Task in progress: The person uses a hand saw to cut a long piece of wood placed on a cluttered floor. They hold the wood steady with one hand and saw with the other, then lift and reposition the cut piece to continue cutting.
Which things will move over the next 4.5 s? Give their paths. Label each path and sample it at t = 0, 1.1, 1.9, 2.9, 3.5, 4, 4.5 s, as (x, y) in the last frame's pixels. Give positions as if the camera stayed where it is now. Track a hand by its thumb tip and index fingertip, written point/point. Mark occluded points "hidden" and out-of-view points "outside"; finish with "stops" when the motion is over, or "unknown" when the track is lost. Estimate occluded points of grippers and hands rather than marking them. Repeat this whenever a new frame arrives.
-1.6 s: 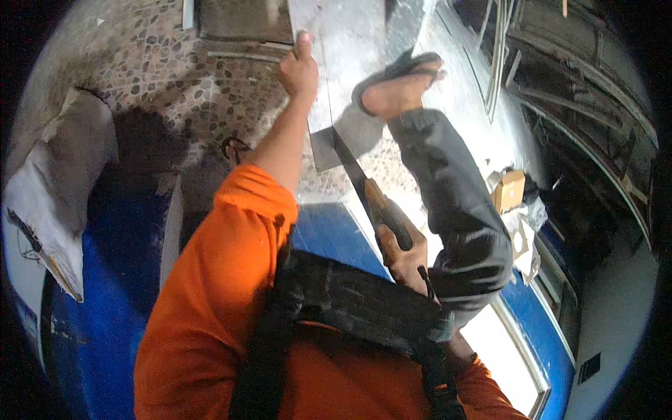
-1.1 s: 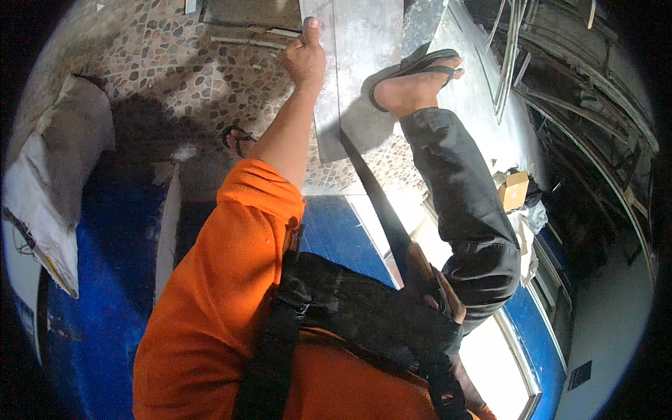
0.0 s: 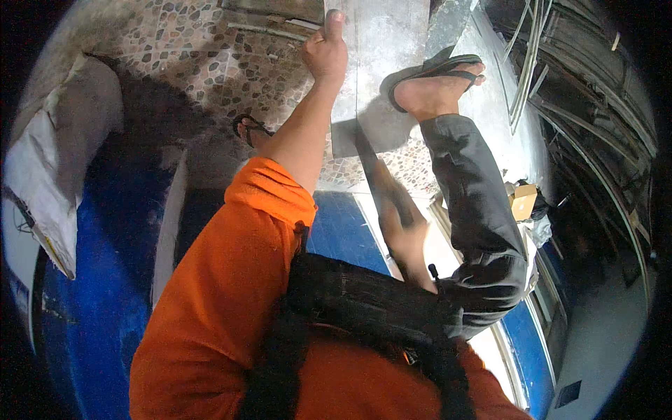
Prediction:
hand saw with wooden handle: (378, 178) (373, 163) (377, 206) (351, 160) (326, 130) (607, 361) hidden
narrow wood strip: (345, 68) (349, 71) (333, 74) (209, 57) (93, 167) hidden (376, 36)
left hand: (337, 12)/(337, 36) (343, 11)/(338, 34) (332, 15)/(330, 37) (177, 49)/(201, 59) (213, 208)/(220, 185) (131, 228)/(106, 210) (305, 134)/(272, 121)
right hand: (389, 209)/(392, 193) (377, 175)/(380, 167) (393, 246)/(395, 226) (379, 190)/(377, 174) (392, 175)/(392, 147) (567, 362)/(598, 303) (586, 348)/(572, 343)

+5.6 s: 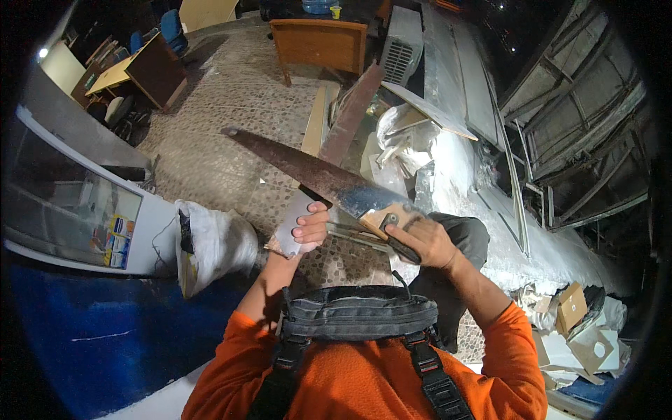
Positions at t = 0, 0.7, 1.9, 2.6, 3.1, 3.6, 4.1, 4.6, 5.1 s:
hand saw with wooden handle: (331, 184) (353, 195) (376, 222) (377, 229) (377, 223) (444, 217) (435, 218) (414, 198) (413, 201)
narrow wood strip: (336, 152) (261, 150) (204, 273) (198, 269) (208, 272) stops
wide pale wood plank: (391, 213) (391, 213) (391, 213) (391, 213) (391, 213) (391, 213) (389, 219) (401, 237) (402, 240)
left hand: (305, 203)/(306, 214) (271, 204)/(275, 211) (235, 289)/(243, 288) (230, 293)/(237, 295) (299, 301)/(299, 303) (392, 236)/(380, 236) (397, 264)/(394, 259) (406, 292)/(403, 285) (407, 290)/(402, 291)
right hand: (398, 252)/(385, 230) (398, 210)/(387, 206) (407, 231)/(405, 229) (411, 246)/(408, 237) (410, 242)/(413, 229) (492, 264)/(481, 280) (476, 257)/(479, 254) (444, 226)/(452, 226) (440, 228)/(448, 220)

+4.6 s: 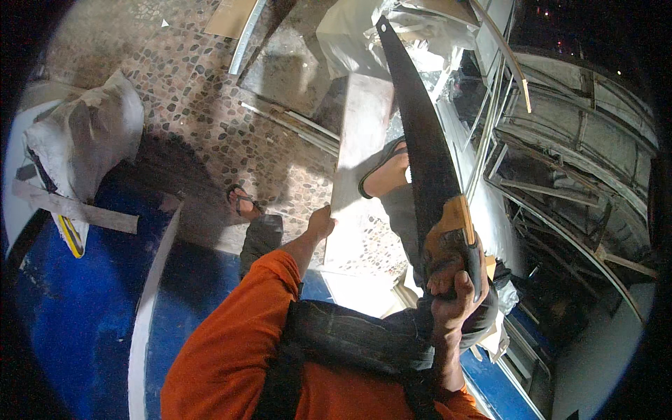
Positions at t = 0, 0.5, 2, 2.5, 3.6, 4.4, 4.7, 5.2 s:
hand saw with wooden handle: (430, 163) (423, 161) (398, 178) (383, 189) (387, 175) (360, 90) (392, 169) (385, 166)
wide pale wood plank: (357, 163) (359, 168) (373, 168) (360, 175) (372, 169) (358, 172) (370, 168) (357, 168)
left hand: (336, 221)/(333, 208) (338, 223)/(331, 219) (340, 83)/(325, 82) (333, 90)/(324, 93) (341, 88)/(342, 90) (329, 88)/(322, 90) (343, 90)/(337, 92) (340, 89)/(327, 90)
right hand: (469, 276)/(463, 242) (455, 258)/(461, 229) (411, 248)/(421, 220) (388, 259)/(407, 227) (402, 245)/(410, 224) (374, 129)/(384, 119) (412, 231)/(420, 212) (409, 229)/(418, 207)

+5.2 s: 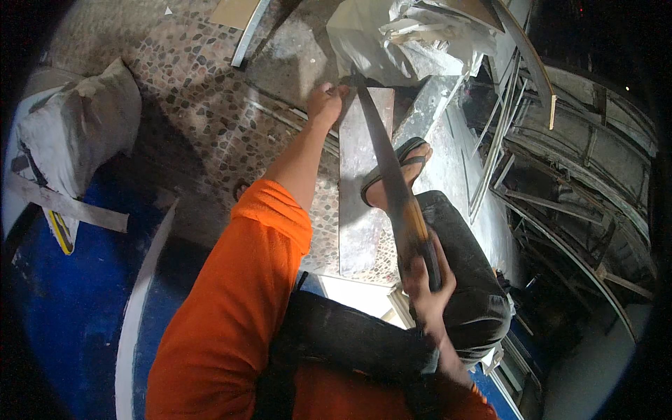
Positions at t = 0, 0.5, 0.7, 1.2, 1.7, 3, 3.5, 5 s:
hand saw with wooden handle: (393, 178) (389, 181) (370, 83) (372, 107) (358, 102) (398, 193) (393, 195) (373, 150)
left hand: (345, 87)/(331, 87) (342, 92)/(332, 96) (348, 88)/(343, 97) (337, 87)/(330, 92) (327, 92)/(317, 91) (348, 94)/(336, 97) (336, 93)/(327, 97) (340, 98)/(330, 102)
right hand: (415, 252)/(427, 226) (412, 258)/(423, 231) (389, 114)/(389, 115) (400, 145)/(399, 139) (384, 135)/(387, 126) (422, 248)/(428, 224) (424, 253)/(430, 227) (392, 190)/(398, 179)

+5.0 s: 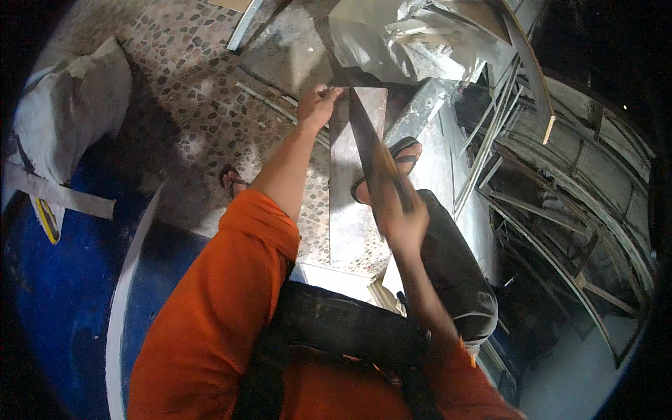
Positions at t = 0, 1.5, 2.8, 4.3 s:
hand saw with wooden handle: (370, 147) (364, 135) (348, 147) (344, 140)
left hand: (339, 90)/(328, 93) (342, 91)/(322, 89) (320, 74)/(317, 82) (320, 80)/(315, 86)
right hand: (386, 189)/(392, 178) (380, 173)/(387, 158) (374, 195)/(381, 176) (369, 182)/(377, 164)

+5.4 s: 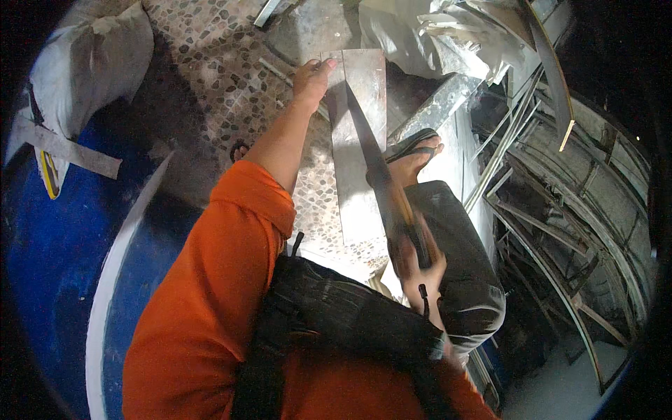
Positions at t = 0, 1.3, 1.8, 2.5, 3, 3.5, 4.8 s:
hand saw with wooden handle: (382, 184) (360, 94) (361, 97) (377, 206) (386, 208) (379, 203) (361, 118)
left hand: (333, 62)/(327, 68) (342, 61)/(335, 70) (348, 62)/(341, 66) (325, 61)/(317, 65) (335, 64)/(329, 69) (326, 63)/(319, 70) (341, 63)/(335, 65)
right hand: (400, 226)/(408, 205) (375, 132)/(380, 126) (373, 128)/(382, 116) (403, 262)/(413, 239) (405, 273)/(414, 247) (392, 245)/(402, 222) (374, 144)/(379, 139)

